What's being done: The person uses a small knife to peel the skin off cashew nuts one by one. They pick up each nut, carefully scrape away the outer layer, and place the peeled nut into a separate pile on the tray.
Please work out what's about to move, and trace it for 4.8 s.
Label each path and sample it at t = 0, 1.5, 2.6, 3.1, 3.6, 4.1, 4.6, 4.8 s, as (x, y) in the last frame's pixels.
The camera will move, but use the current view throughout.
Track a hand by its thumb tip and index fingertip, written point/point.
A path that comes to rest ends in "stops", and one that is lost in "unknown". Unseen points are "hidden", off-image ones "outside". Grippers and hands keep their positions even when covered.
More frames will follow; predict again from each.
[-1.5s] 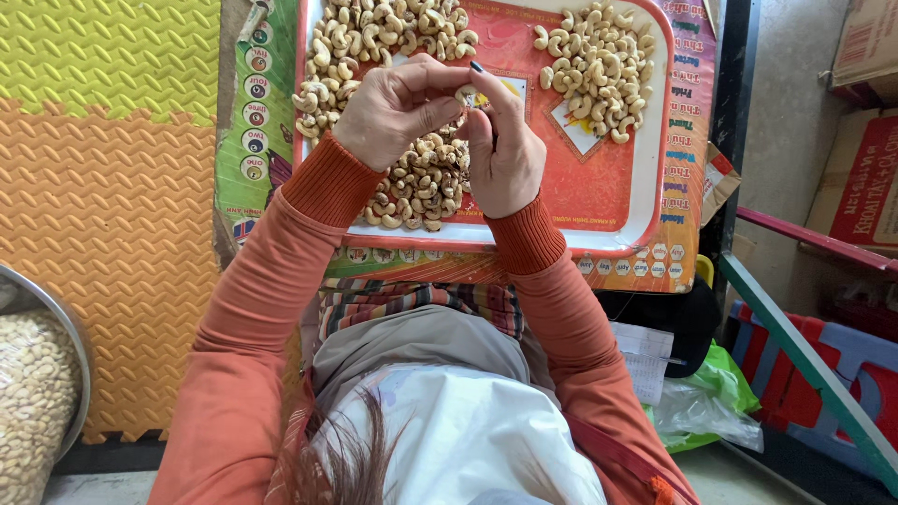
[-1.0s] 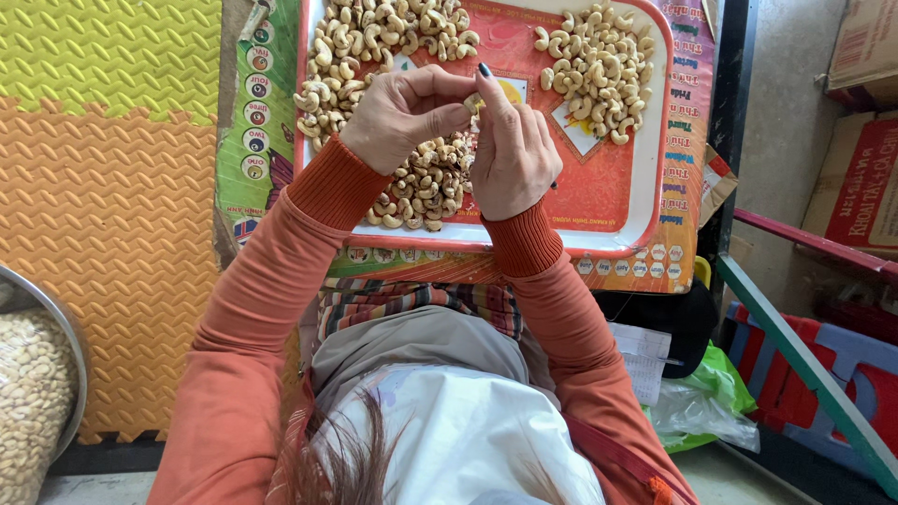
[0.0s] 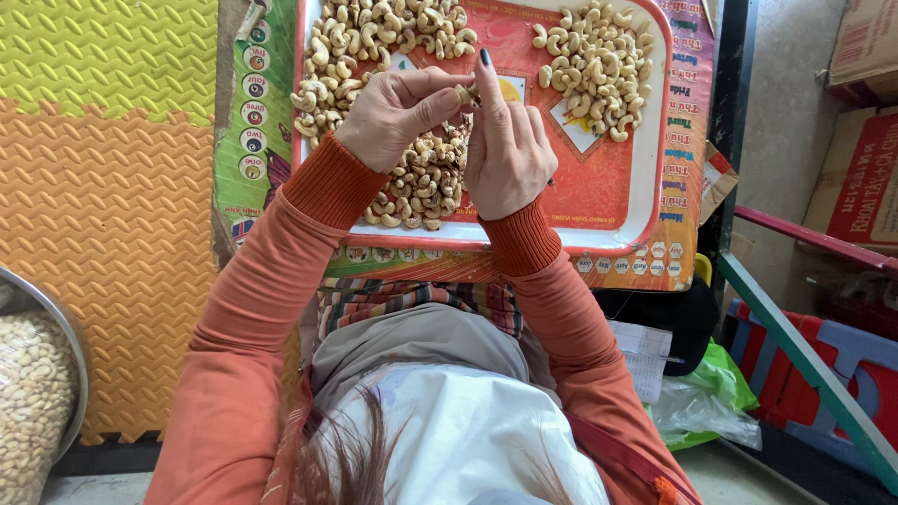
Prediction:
small black-handled knife: (505, 136) (491, 115) (496, 122) (500, 132) (490, 123) (490, 119) (496, 133) (497, 132)
left hand: (456, 97)/(475, 80) (463, 108)/(472, 81) (465, 112)/(467, 81) (469, 112)/(464, 88) (461, 107)/(466, 79) (459, 106)/(472, 78) (457, 101)/(468, 73) (467, 108)/(468, 91)
right hand: (481, 106)/(487, 66) (483, 108)/(485, 77) (490, 107)/(483, 86) (491, 107)/(485, 89) (479, 116)/(485, 72) (480, 115)/(488, 65) (485, 118)/(498, 69) (475, 109)/(476, 94)

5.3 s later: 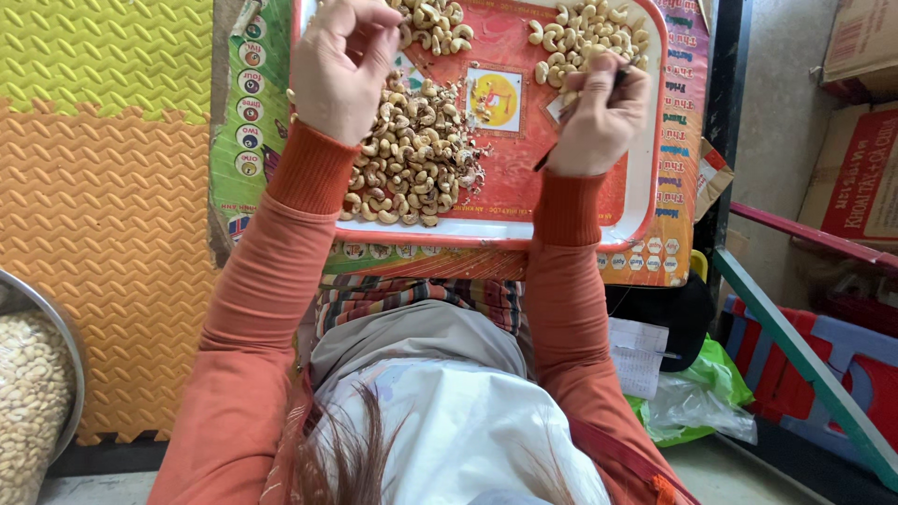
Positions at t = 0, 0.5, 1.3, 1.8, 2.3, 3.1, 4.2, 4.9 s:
small black-handled knife: (584, 115) (617, 90) (535, 89) (512, 99) (491, 112) (492, 129) (488, 124) (501, 129)
left hand: (390, 25)/(395, 25) (349, 22)/(347, 25) (395, 41)/(374, 19) (395, 86)/(392, 75) (434, 65)/(438, 57) (454, 104)/(444, 56) (454, 102)/(446, 59) (461, 105)/(440, 67)
right hand: (607, 59)/(598, 64) (610, 61)/(627, 38) (525, 78)/(545, 34) (503, 85)/(517, 41) (479, 96)/(479, 53) (470, 107)/(472, 74) (472, 106)/(471, 81) (475, 104)/(477, 72)

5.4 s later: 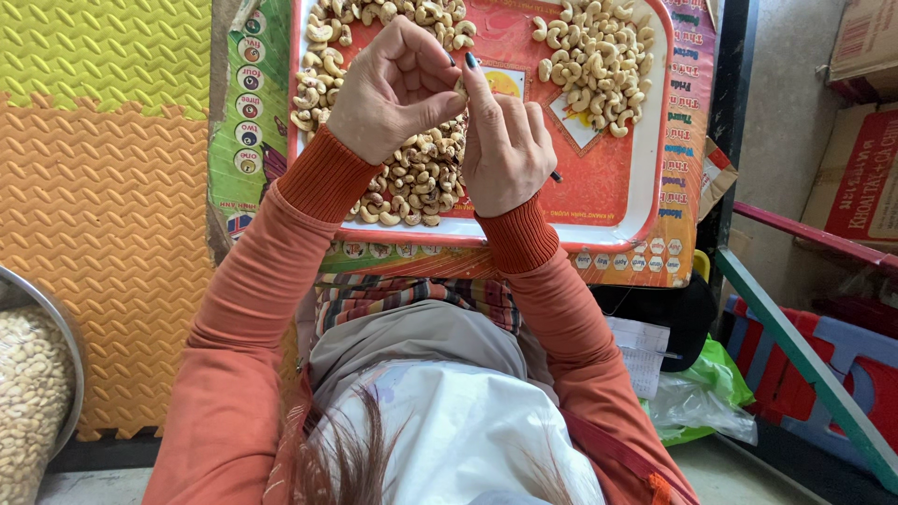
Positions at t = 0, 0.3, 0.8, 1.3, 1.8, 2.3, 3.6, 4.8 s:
small black-handled knife: (505, 132) (481, 106) (501, 129) (490, 112) (498, 125) (647, 89) (491, 122) (486, 119)
left hand: (463, 102)/(440, 69) (458, 89)/(441, 61) (457, 95)/(439, 63) (455, 92)/(440, 61) (459, 102)/(451, 63) (398, 25)/(393, 32) (458, 90)/(454, 67) (459, 92)/(451, 65)
right hand: (473, 101)/(472, 68) (484, 101)/(478, 65) (478, 102)/(476, 69) (488, 103)/(484, 70) (475, 104)/(476, 92) (641, 73)/(645, 66) (470, 98)/(469, 69) (472, 98)/(471, 62)

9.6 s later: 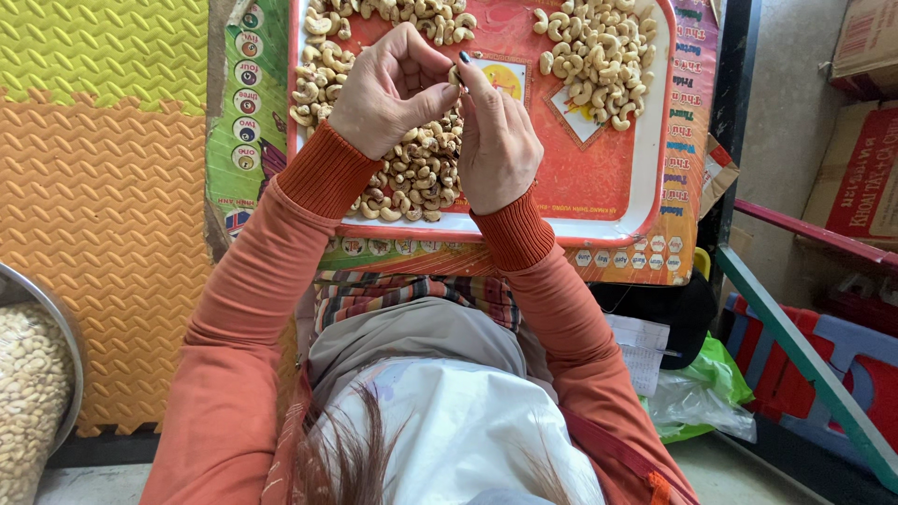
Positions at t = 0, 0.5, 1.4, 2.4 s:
small black-handled knife: (477, 105) (492, 129) (479, 126) (491, 129)
left hand: (457, 90)/(442, 70) (448, 88)/(435, 72) (446, 79)/(436, 64) (442, 79)/(434, 72)

